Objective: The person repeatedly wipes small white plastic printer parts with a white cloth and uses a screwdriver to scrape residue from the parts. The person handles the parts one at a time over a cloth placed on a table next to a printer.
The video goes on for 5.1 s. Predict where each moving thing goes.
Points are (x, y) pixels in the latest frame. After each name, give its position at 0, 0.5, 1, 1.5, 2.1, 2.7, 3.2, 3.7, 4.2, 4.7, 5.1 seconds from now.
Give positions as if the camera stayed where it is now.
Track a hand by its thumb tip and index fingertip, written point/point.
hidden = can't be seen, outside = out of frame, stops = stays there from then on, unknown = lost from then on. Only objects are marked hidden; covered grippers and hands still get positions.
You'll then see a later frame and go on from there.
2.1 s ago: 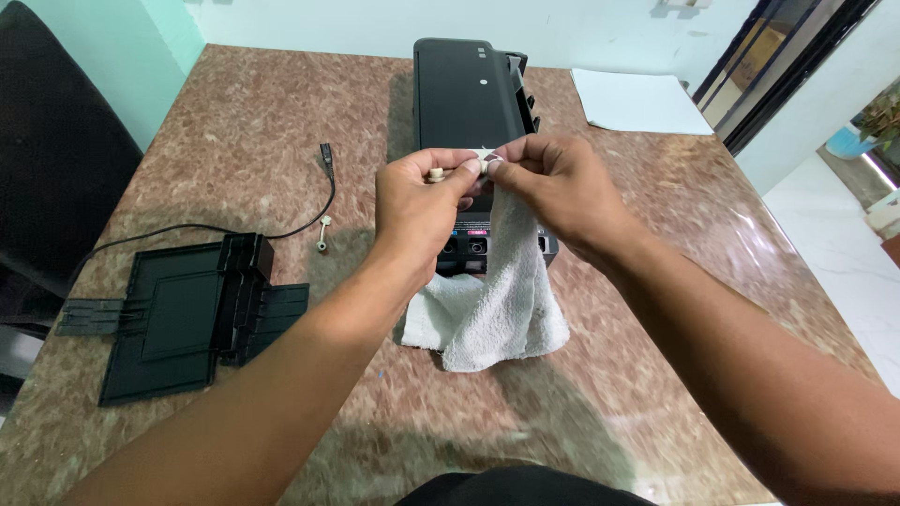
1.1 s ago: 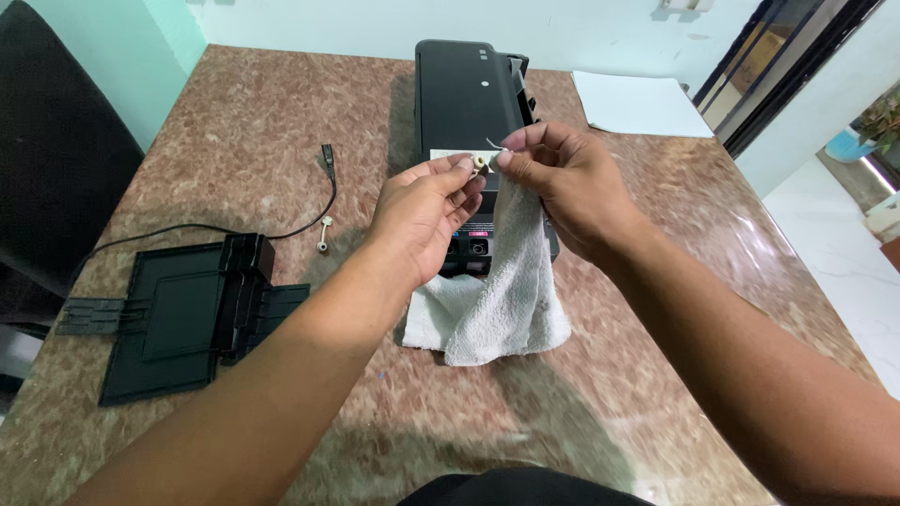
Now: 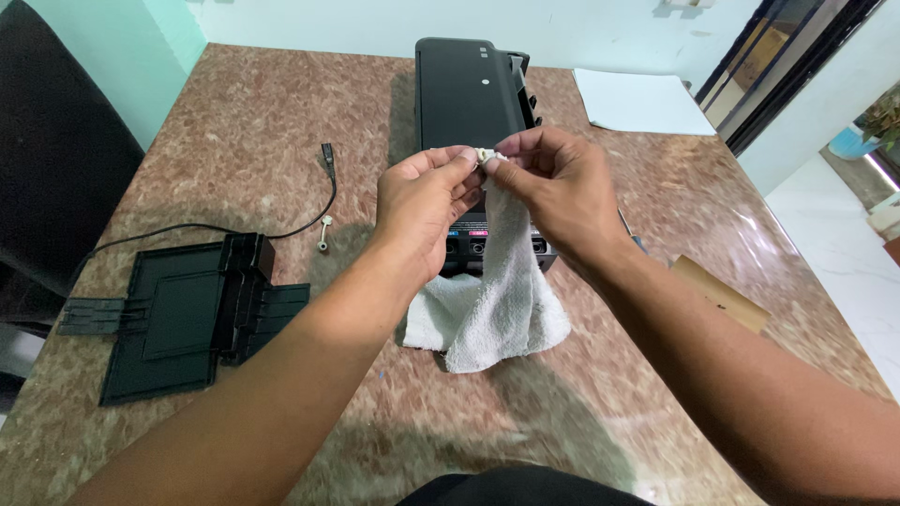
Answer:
small white ink tank plug with strap: (482, 159) (475, 160) (482, 165) (466, 174) (487, 171) (488, 169) (480, 177) (478, 178) (485, 168) (499, 178) (474, 190)
left hand: (468, 153)/(472, 153) (465, 155)/(466, 153) (477, 161)/(480, 156) (480, 168)/(481, 170) (476, 165)/(482, 167) (478, 164)/(483, 162) (477, 168)/(480, 164) (475, 169)/(478, 165) (478, 169)/(477, 166) (490, 181)/(492, 178) (472, 167)/(477, 167)
right hand: (495, 165)/(500, 157) (509, 151)/(506, 151) (496, 156)/(493, 158) (498, 162)/(491, 181) (495, 171)/(493, 168) (503, 168)/(492, 163) (507, 163)/(493, 154) (513, 159)/(494, 162) (505, 167)/(494, 165) (511, 174)/(503, 182) (521, 161)/(503, 158)

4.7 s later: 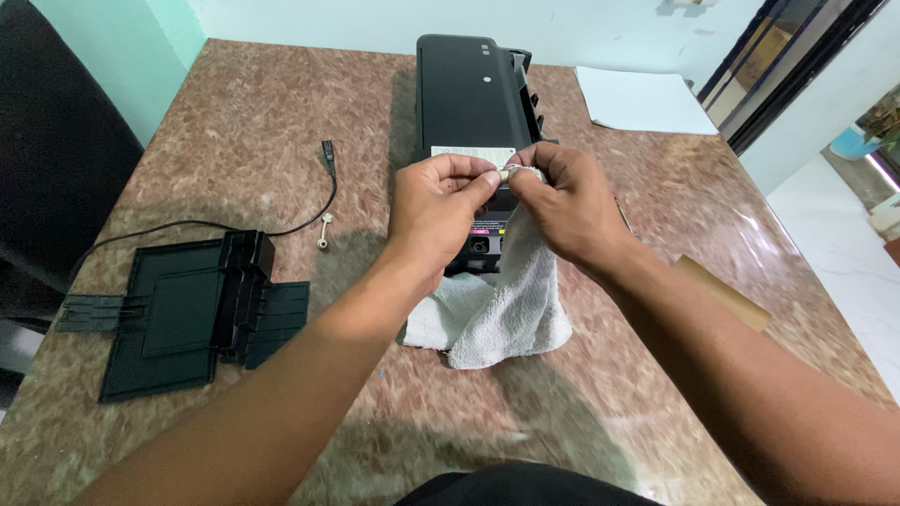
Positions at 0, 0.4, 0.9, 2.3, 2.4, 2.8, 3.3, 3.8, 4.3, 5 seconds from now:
small white ink tank plug with strap: (502, 176) (476, 188) (484, 195) (501, 191) (497, 189) (490, 192) (497, 165) (499, 178) (499, 184) (480, 193)
left hand: (492, 178)/(494, 176) (475, 165)/(479, 164) (485, 171)/(492, 165) (497, 163)/(504, 177) (490, 163)/(501, 171) (491, 166)/(498, 174) (500, 172)/(491, 163) (500, 186)/(498, 171) (497, 189)/(497, 180) (487, 186)/(485, 173)
right hand: (514, 172)/(505, 180) (524, 159)/(506, 155) (503, 167)/(496, 162) (516, 155)/(499, 155) (519, 151)/(499, 155) (534, 150)/(506, 145) (528, 155)/(521, 148) (515, 176)/(505, 173) (512, 178)/(513, 194) (504, 176)/(501, 174)

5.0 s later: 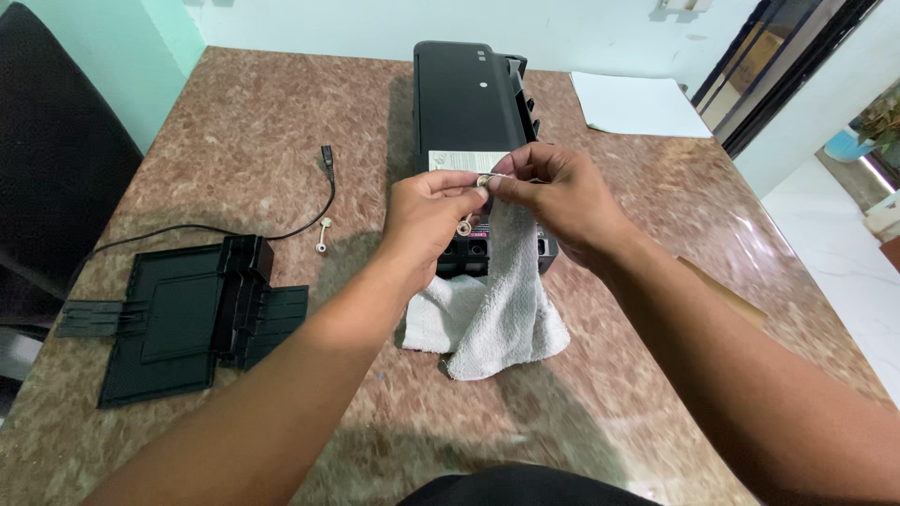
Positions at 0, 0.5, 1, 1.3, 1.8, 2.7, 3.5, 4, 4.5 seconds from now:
small white ink tank plug with strap: (475, 200) (470, 197) (468, 198) (480, 191) (487, 189) (483, 194) (491, 184) (476, 170) (468, 176)
left hand: (482, 193)/(480, 180) (476, 182)/(478, 177) (471, 184)/(476, 179) (478, 191)/(483, 184) (483, 191)/(488, 191) (476, 187)/(482, 190) (472, 191)/(478, 188) (468, 183)/(470, 183) (466, 179)/(467, 177)
right hand: (498, 182)/(496, 180) (493, 181)/(491, 177) (499, 185)/(491, 184) (496, 190)/(491, 190) (518, 161)/(506, 170) (495, 192)/(495, 198) (520, 180)/(517, 189) (506, 168)/(508, 166) (485, 191)/(482, 174)

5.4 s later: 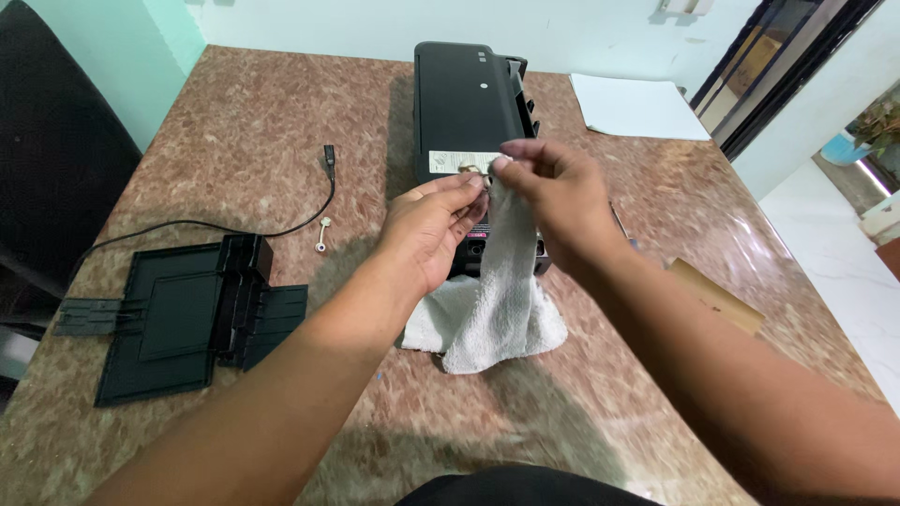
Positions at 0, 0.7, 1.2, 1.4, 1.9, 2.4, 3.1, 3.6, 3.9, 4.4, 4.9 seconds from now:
small white ink tank plug with strap: (472, 170) (482, 165) (468, 159) (477, 144) (490, 148) (508, 163) (511, 163) (500, 156) (504, 161) (493, 187) (491, 177)
left hand: (473, 185)/(476, 177) (478, 186)/(485, 183) (475, 175)/(478, 170) (478, 176)/(479, 170) (481, 178)/(483, 166) (487, 181)/(490, 171) (501, 184)/(504, 174) (479, 174)/(482, 174) (485, 180)/(486, 175) (479, 181)/(475, 169) (478, 176)/(481, 169)
right hand: (504, 161)/(504, 153) (499, 186)/(493, 175) (497, 175)/(490, 161) (496, 181)/(491, 168) (504, 171)/(493, 165) (503, 187)/(498, 191) (520, 167)/(509, 181) (503, 166)/(489, 170) (504, 171)/(494, 185) (534, 161)/(531, 158) (506, 178)/(496, 172)

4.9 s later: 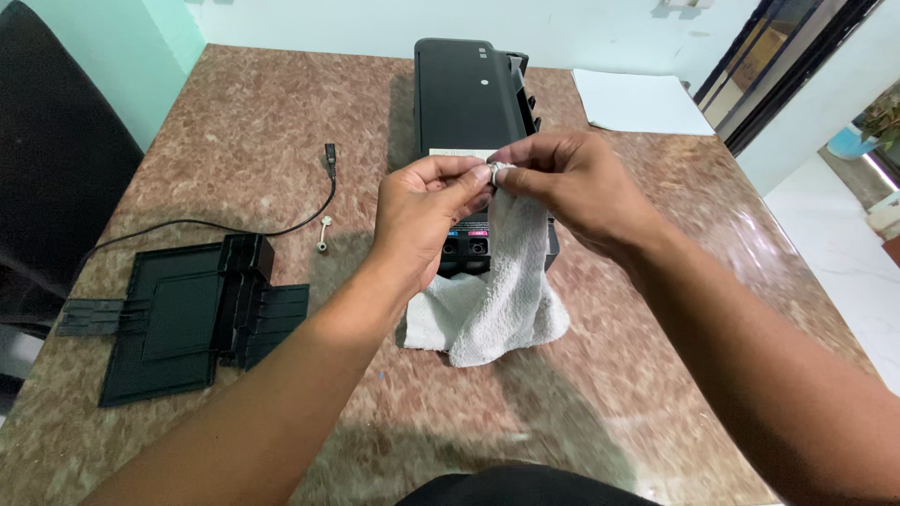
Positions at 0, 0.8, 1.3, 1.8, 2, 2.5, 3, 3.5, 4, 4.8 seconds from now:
small white ink tank plug with strap: (492, 173) (497, 176) (487, 176) (484, 191) (488, 186) (495, 195) (500, 183) (496, 193) (492, 182) (480, 186)
left hand: (479, 172)/(482, 165) (491, 182)/(496, 162) (471, 176)/(486, 174) (466, 182)/(481, 190) (468, 179)/(481, 186) (477, 188)/(485, 201) (491, 176)/(496, 179) (489, 186)/(493, 190) (476, 171)/(486, 173) (474, 172)/(482, 170)
right hand: (508, 174)/(497, 168) (515, 171)/(505, 172) (507, 170)/(492, 161) (503, 191)/(488, 179) (505, 180)/(488, 173) (502, 189)/(495, 189) (512, 179)/(506, 183) (510, 186)/(502, 189) (529, 163)/(515, 164) (508, 166)/(499, 171)

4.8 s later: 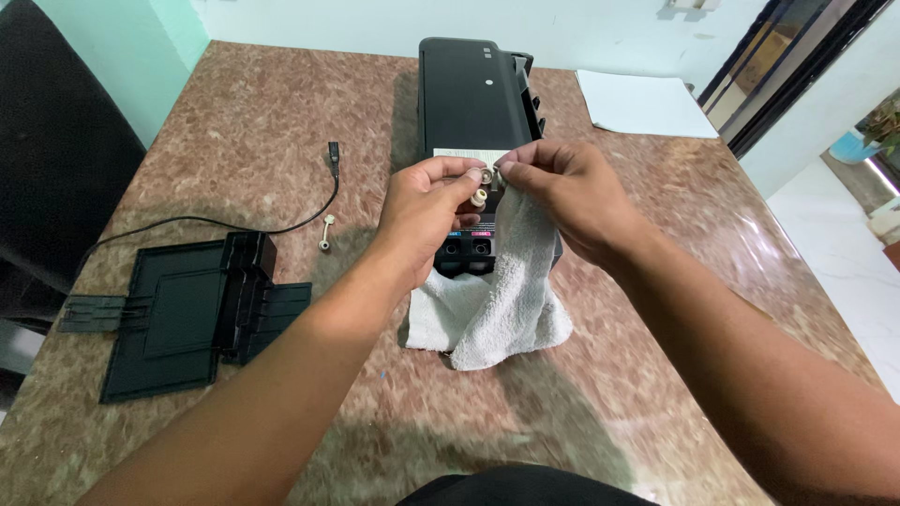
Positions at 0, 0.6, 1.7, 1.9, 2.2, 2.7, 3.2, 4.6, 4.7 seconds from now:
white cloth: (509, 298) (508, 302) (505, 299) (505, 291) (503, 301) (509, 301) (494, 315) (571, 340) (549, 336)
small white ink tank plug with strap: (482, 187) (493, 184) (479, 171) (472, 159) (474, 157) (475, 156) (443, 165) (450, 173) (448, 173)
left hand: (476, 173)/(485, 171) (485, 181)/(485, 180) (474, 178)/(481, 171) (472, 176)/(479, 169) (483, 173)/(490, 169) (474, 175)/(481, 168) (444, 174)/(449, 171) (449, 181)/(451, 178) (448, 180)/(450, 179)
right hand: (510, 167)/(502, 173) (507, 175)/(504, 177) (507, 164)/(496, 163) (516, 148)/(504, 149) (503, 159)/(498, 159) (522, 160)/(514, 167) (522, 203)/(519, 210) (518, 347)/(527, 299) (507, 360)/(507, 305)

